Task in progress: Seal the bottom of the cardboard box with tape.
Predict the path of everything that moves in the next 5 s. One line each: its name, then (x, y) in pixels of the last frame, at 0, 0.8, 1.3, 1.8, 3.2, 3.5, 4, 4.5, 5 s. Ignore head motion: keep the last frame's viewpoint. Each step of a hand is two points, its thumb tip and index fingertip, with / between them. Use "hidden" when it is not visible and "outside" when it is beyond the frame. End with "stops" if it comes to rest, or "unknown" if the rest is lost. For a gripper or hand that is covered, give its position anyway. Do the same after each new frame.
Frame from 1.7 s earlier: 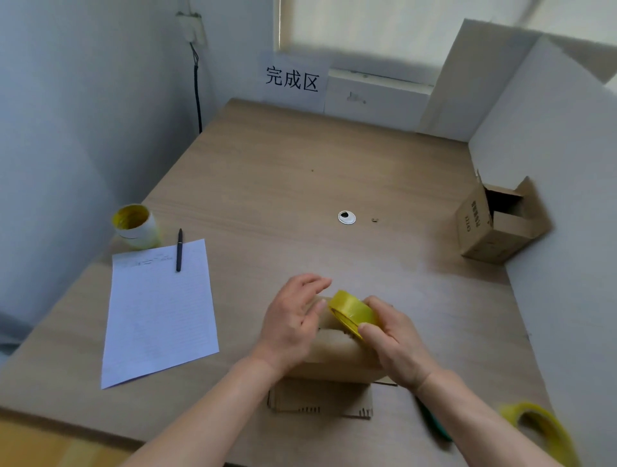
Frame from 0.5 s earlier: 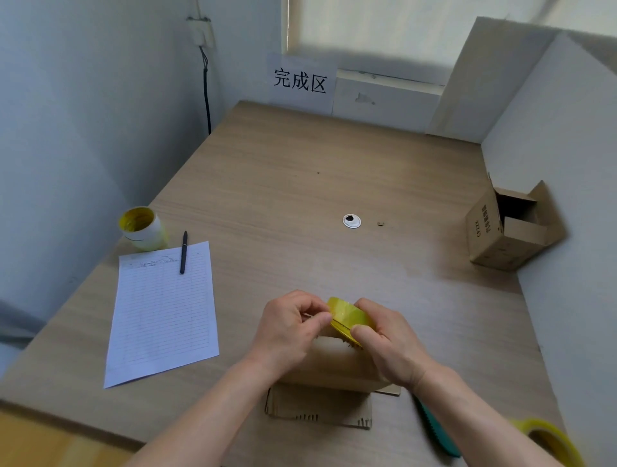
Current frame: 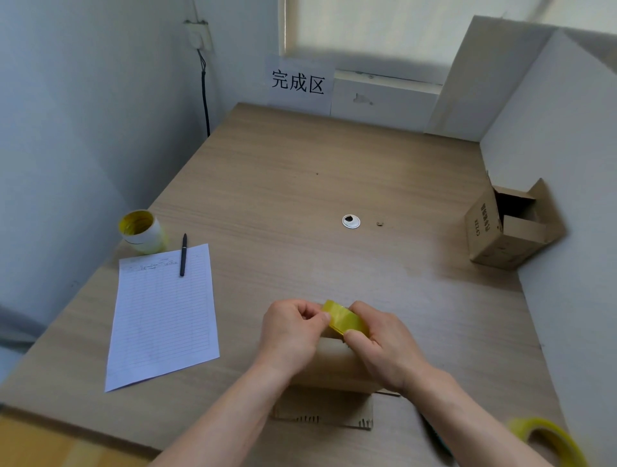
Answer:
yellow tape roll: (344, 320) (340, 319) (334, 320) (342, 319) (318, 325) (309, 321) (321, 322) (320, 314) (315, 321)
left hand: (325, 312)/(323, 319) (322, 308)/(320, 313) (298, 295)/(300, 303) (315, 306)/(313, 306) (271, 325)/(267, 325) (268, 327)/(264, 327) (270, 319)/(270, 322) (266, 318)/(266, 322) (262, 319)/(261, 322)
right hand: (348, 333)/(353, 332) (344, 330)/(351, 328) (341, 331)/(346, 327) (348, 339)/(349, 315) (332, 327)/(338, 320) (321, 326)/(328, 322) (331, 329)/(346, 313) (331, 323)/(352, 306) (322, 328)/(344, 321)

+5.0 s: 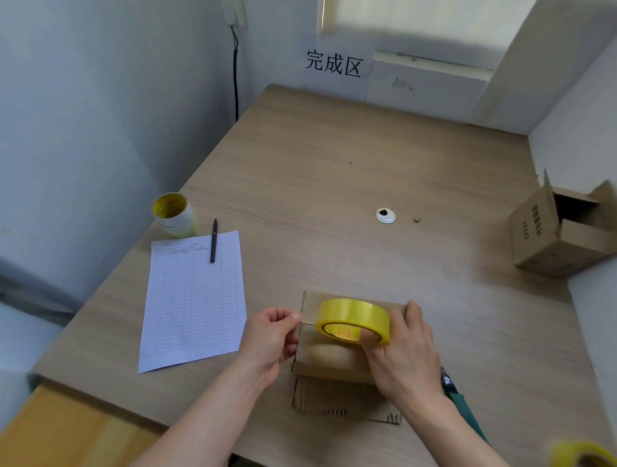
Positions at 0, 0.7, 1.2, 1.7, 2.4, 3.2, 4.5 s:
yellow tape roll: (353, 322) (343, 322) (338, 320) (392, 328) (392, 327) (409, 330) (452, 398)
brown cardboard box: (349, 354) (348, 355) (344, 354) (353, 351) (345, 350) (356, 348) (367, 347)
left hand: (298, 316)/(298, 319) (296, 319)/(297, 322) (297, 304)/(298, 287) (300, 300)/(298, 282) (302, 291)/(321, 311) (337, 277)/(330, 258) (377, 293)/(348, 253)
right hand: (362, 330)/(383, 323) (354, 328)/(381, 325) (353, 329)/(374, 323) (413, 334)/(421, 322) (406, 335)/(416, 324) (421, 342)/(434, 334) (441, 404)/(444, 336)

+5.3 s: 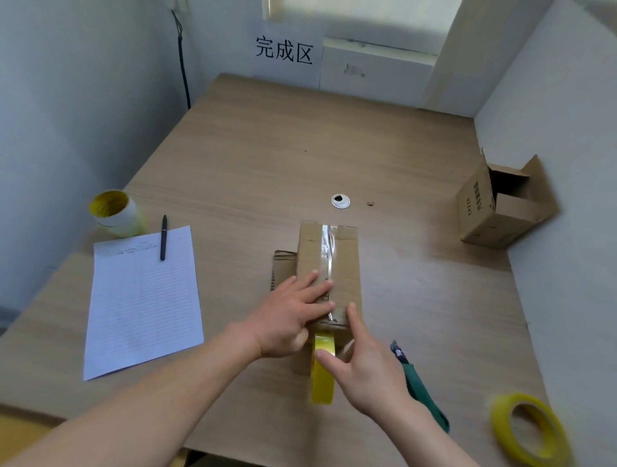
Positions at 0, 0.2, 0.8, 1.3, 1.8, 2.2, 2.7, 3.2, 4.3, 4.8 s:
yellow tape roll: (323, 368) (321, 365) (319, 370) (321, 375) (317, 370) (318, 370) (320, 375) (315, 378) (308, 371) (307, 371)
green utility knife: (419, 389) (419, 389) hidden hidden (409, 380) (372, 365) (358, 353) (357, 349) (383, 365) (398, 397)
left hand: (302, 326)/(334, 303) (307, 354)/(305, 340) (327, 354)/(320, 344) (323, 340)/(325, 351) (322, 336)/(325, 344) (321, 336)/(324, 343) (319, 332)/(320, 347) (317, 332)/(313, 346) (313, 331)/(299, 353) (312, 332)/(303, 353)
right hand: (317, 343)/(356, 295) (318, 333)/(352, 289) (340, 320)/(348, 289) (342, 334)/(347, 296) (418, 411)/(421, 389) (374, 377)/(371, 364) (364, 364)/(363, 349) (364, 362)/(361, 346) (389, 391)/(392, 368) (338, 330)/(351, 300)

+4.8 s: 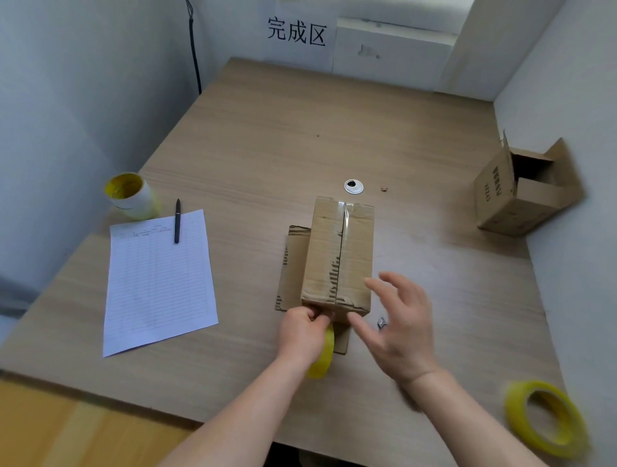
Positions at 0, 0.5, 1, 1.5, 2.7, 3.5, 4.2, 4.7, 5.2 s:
yellow tape roll: (323, 352) (315, 364) (305, 365) (364, 357) (405, 373) (391, 326) (392, 316) (384, 311) (379, 301)
left hand: (328, 315)/(319, 335) (326, 317)/(323, 331) (323, 319)/(320, 338) (357, 299)/(377, 312) (376, 333)/(374, 344) (292, 291)/(293, 308) (286, 290)/(286, 304) (292, 283)/(292, 291) (346, 297)/(347, 273)
right hand: (355, 312)/(369, 283) (330, 308)/(342, 289) (339, 309)/(338, 282) (360, 345)/(360, 304) (377, 345)/(373, 341) (387, 329)/(372, 300) (378, 307)/(374, 285) (374, 302)/(367, 271) (374, 304)/(366, 279)

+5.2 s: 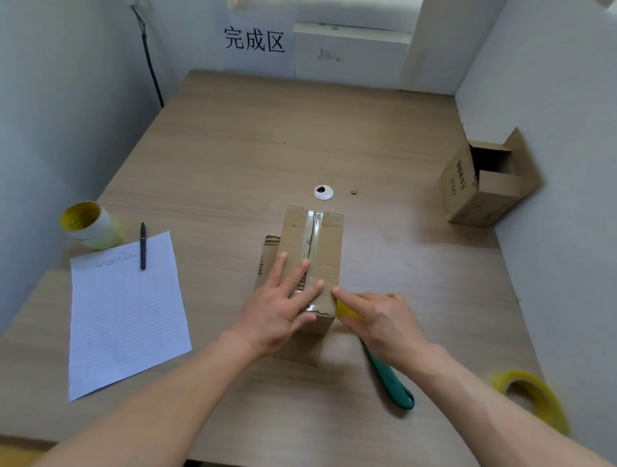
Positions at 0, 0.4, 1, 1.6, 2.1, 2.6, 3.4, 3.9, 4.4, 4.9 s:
yellow tape roll: (348, 310) (352, 325) (353, 318) (369, 293) (364, 293) (369, 290) (369, 291) (369, 290) (369, 289) (353, 300)
brown cardboard box: (309, 270) (295, 275) (290, 279) (290, 288) stops
green utility knife: (388, 376) (388, 376) (388, 376) (388, 376) (388, 376) (379, 360) (359, 368) (382, 362) (389, 381) (389, 381)
left hand: (314, 309)/(315, 283) (331, 344)/(309, 310) (332, 326)/(339, 285) (354, 317)/(363, 294) (345, 302)/(355, 293) (352, 306)/(357, 295) (352, 306)/(356, 295) (353, 305)/(356, 292) (353, 304)/(356, 293) (350, 301)/(348, 287)
right hand: (342, 314)/(333, 289) (337, 325)/(334, 289) (360, 335)/(346, 309) (361, 320)/(355, 305) (364, 319)/(362, 299) (383, 381)/(388, 362) (355, 386)/(353, 362) (383, 383)/(391, 361) (365, 320)/(368, 287) (352, 310)/(344, 269)

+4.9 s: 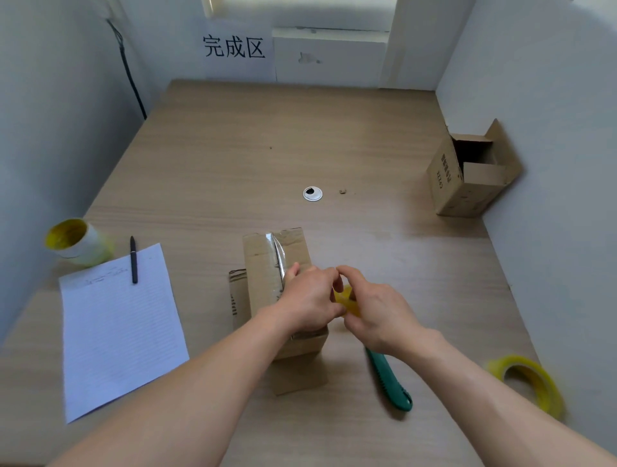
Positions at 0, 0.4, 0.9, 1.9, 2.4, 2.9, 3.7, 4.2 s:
yellow tape roll: (348, 299) (344, 316) (369, 277) (317, 288) (319, 292) (359, 281) (356, 296) (338, 317)
brown cardboard box: (282, 295) (282, 296) (279, 296) (275, 292) (271, 290) (278, 246) (288, 256) (283, 253)
left hand: (345, 301)/(342, 287) (343, 330)/(332, 299) (333, 313)/(341, 280) (235, 304)/(252, 294) (299, 304)/(252, 275) (266, 270)/(266, 225) (276, 282)/(302, 243) (331, 319)/(335, 306)
right hand: (347, 310)/(336, 270) (340, 315)/(328, 310) (360, 284)/(360, 286) (325, 286)/(322, 281) (322, 292)/(319, 288) (372, 268)/(370, 259) (360, 277)/(352, 277) (326, 314)/(317, 312)

